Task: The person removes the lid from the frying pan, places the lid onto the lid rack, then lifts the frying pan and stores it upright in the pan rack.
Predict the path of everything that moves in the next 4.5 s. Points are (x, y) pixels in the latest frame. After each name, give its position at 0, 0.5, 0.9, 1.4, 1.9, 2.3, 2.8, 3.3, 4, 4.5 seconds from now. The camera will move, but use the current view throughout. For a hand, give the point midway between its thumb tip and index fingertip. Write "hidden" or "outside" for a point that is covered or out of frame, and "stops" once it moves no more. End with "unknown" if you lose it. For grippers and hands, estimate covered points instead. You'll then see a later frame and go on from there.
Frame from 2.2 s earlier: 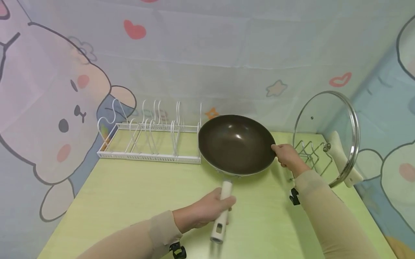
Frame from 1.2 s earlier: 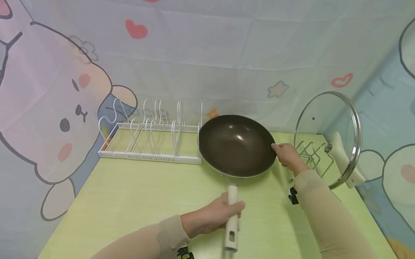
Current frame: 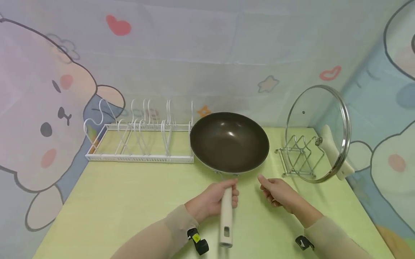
right hand: (255, 180) (251, 194) (250, 199) (250, 203) (238, 210) (229, 209) (226, 206) stops

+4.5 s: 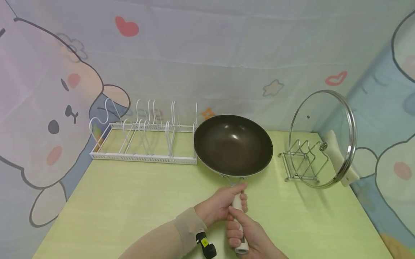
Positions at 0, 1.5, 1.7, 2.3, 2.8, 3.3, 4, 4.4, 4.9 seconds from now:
white frying pan with dark interior: (233, 147) (230, 141) (227, 138) (222, 134) (227, 132) (227, 127) (223, 114) (218, 103) (207, 92)
left hand: (241, 185) (244, 183) (243, 183) (239, 180) (241, 180) (239, 179) (238, 172) (230, 165) (216, 159)
right hand: (229, 208) (238, 214) (238, 214) (237, 214) (240, 216) (239, 217) (239, 213) (231, 206) (215, 203)

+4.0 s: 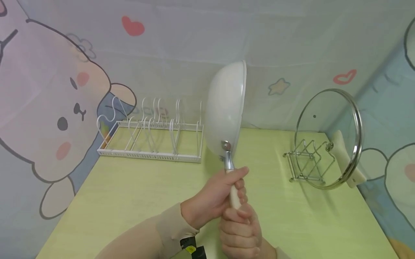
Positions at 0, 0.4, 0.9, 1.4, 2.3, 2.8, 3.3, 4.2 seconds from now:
white frying pan with dark interior: (226, 112) (221, 101) (210, 90) (195, 80) (181, 73) (178, 83) (182, 90) (185, 94)
left hand: (240, 171) (233, 164) (218, 157) (204, 150) (195, 145) (193, 146) (194, 148) (198, 151)
right hand: (241, 211) (232, 204) (215, 200) (201, 198) (188, 195) (186, 193) (187, 188) (193, 190)

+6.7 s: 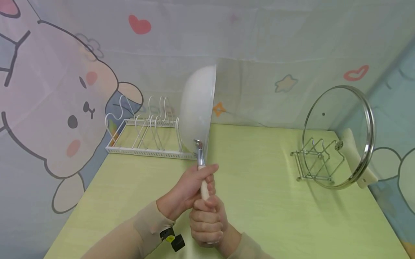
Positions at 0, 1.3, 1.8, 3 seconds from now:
right hand: (209, 202) (205, 207) (204, 201) (199, 189)

